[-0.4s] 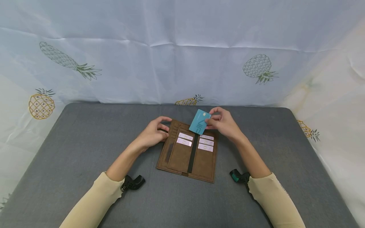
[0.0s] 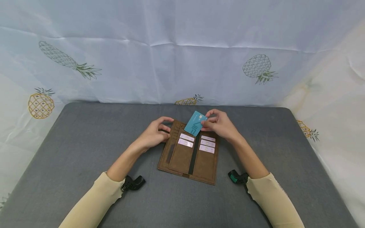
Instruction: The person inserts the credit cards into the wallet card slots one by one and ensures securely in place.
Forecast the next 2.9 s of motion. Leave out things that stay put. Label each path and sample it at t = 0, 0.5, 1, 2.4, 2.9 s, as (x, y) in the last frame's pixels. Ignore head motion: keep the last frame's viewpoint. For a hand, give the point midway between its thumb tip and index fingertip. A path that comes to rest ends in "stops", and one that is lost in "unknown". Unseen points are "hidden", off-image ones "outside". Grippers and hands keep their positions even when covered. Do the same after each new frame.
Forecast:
blue credit card: (196, 124) (194, 125) (191, 132) (181, 125) (181, 125)
brown leather wallet: (190, 152) (189, 153) (188, 157) (186, 146) (184, 140)
left hand: (171, 128) (172, 128) (172, 130) (165, 125) (162, 122)
right hand: (204, 120) (202, 123) (198, 130) (218, 121) (224, 117)

